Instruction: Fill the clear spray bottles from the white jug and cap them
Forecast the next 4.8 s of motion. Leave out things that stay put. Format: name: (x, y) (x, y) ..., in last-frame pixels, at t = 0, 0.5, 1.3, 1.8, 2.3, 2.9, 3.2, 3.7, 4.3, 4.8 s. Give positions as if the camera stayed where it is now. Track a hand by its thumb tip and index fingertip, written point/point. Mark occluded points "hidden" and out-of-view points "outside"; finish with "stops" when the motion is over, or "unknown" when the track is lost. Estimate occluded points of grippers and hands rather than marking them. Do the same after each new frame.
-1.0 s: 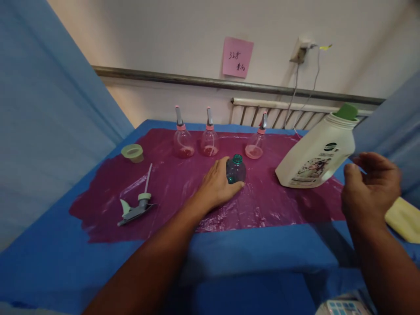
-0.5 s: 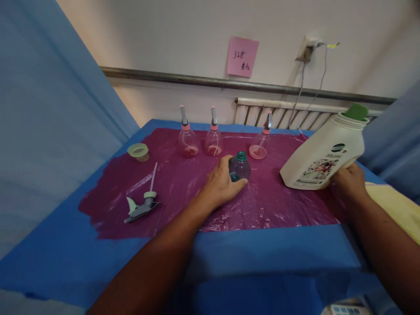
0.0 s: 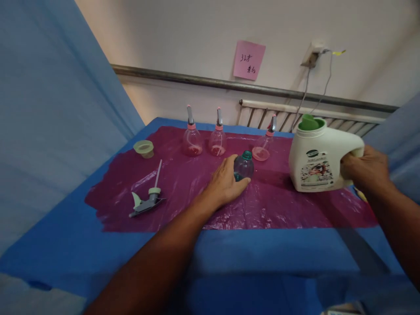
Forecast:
white jug with green spout: (322, 157) (308, 165) (318, 157) (322, 155) (323, 152) (326, 151) stops
right hand: (336, 154)/(336, 153) (325, 152)/(329, 152) (333, 143)/(338, 139) (335, 139)/(345, 132) (341, 138)/(353, 132) (344, 131)/(357, 129) stops

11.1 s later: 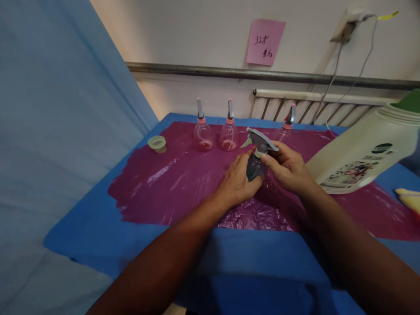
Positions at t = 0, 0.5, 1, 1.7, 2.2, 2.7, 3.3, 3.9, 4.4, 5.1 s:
right hand: (261, 157)/(258, 146) (254, 157)/(267, 150) (267, 151)/(271, 139) (261, 154)/(277, 138) (254, 155)/(273, 138) (260, 160)/(276, 131) unknown

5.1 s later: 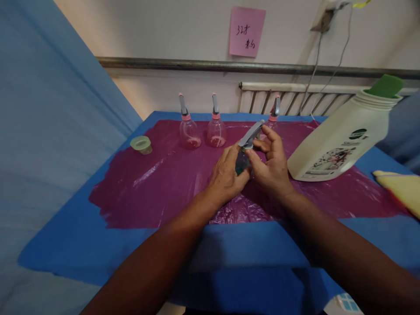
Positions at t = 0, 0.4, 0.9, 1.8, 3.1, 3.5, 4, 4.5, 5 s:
clear teal spray bottle: (243, 163) (243, 162) (243, 163) (244, 137) (243, 129) stops
grey and pale green spray head: (250, 135) (250, 135) (251, 136) (255, 106) (249, 107) stops
clear pink spray bottle: (217, 132) (217, 132) (217, 132) (217, 132) (215, 139) (236, 157) (242, 164) stops
grey and pink spray head: (215, 104) (215, 104) (215, 104) (215, 104) (214, 108) (241, 122) (248, 137) (244, 137) (243, 138)
left hand: (247, 167)/(248, 144) (248, 167)/(248, 145) (249, 168)/(245, 143) (240, 164)/(239, 148) (237, 163)/(240, 161) (226, 151)/(226, 138) (248, 167)/(244, 154) stops
right hand: (248, 152)/(261, 126) (247, 153)/(261, 128) (246, 155)/(259, 134) (249, 119)/(253, 114) (213, 119)/(215, 114) (233, 138)/(240, 130) (238, 154)/(245, 143) (240, 153)/(250, 131) (242, 154)/(251, 130)

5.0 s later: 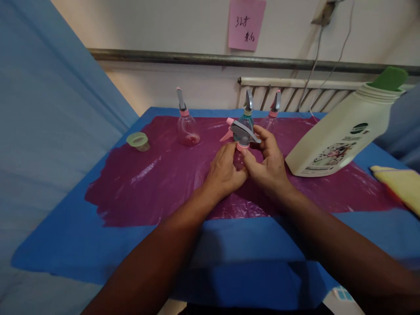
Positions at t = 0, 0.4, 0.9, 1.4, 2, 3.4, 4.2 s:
clear pink spray bottle: (240, 161) (240, 162) (241, 162) (240, 163) (241, 163) (244, 163) (248, 171)
grey and pink spray head: (243, 133) (243, 132) (245, 131) (244, 131) (245, 130) (138, 208) (141, 195)
left hand: (246, 162)/(244, 150) (246, 163)/(244, 150) (246, 162)/(244, 152) (246, 164)/(243, 153) (246, 163)/(244, 155) (253, 171)/(249, 150) (250, 167)/(246, 148)
right hand: (242, 150)/(251, 126) (241, 152)/(252, 125) (241, 151)/(251, 125) (239, 151)/(252, 124) (241, 152)/(252, 124) (148, 196)/(148, 202) (231, 175)/(218, 160)

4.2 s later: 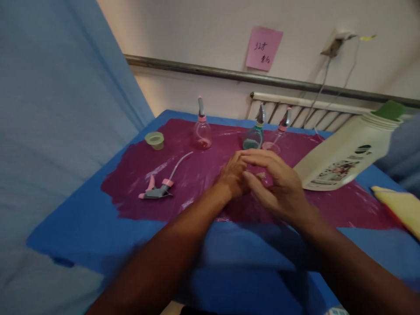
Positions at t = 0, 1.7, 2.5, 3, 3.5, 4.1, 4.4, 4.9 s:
white jug with green spout: (346, 153) (351, 156) (331, 154) (338, 152) (342, 148) (344, 145) stops
clear pink spray bottle: (260, 177) (254, 163) (259, 162) stops
left hand: (260, 174)/(258, 156) (259, 172)/(250, 149) (259, 175)/(256, 150) (260, 176)/(258, 151) stops
right hand: (248, 177)/(240, 162) (377, 151)/(375, 149) (353, 132)/(354, 129) (356, 130)/(360, 127) (363, 127)/(374, 123) (366, 123)/(378, 120) (367, 121)/(380, 119) (368, 118)/(384, 116)

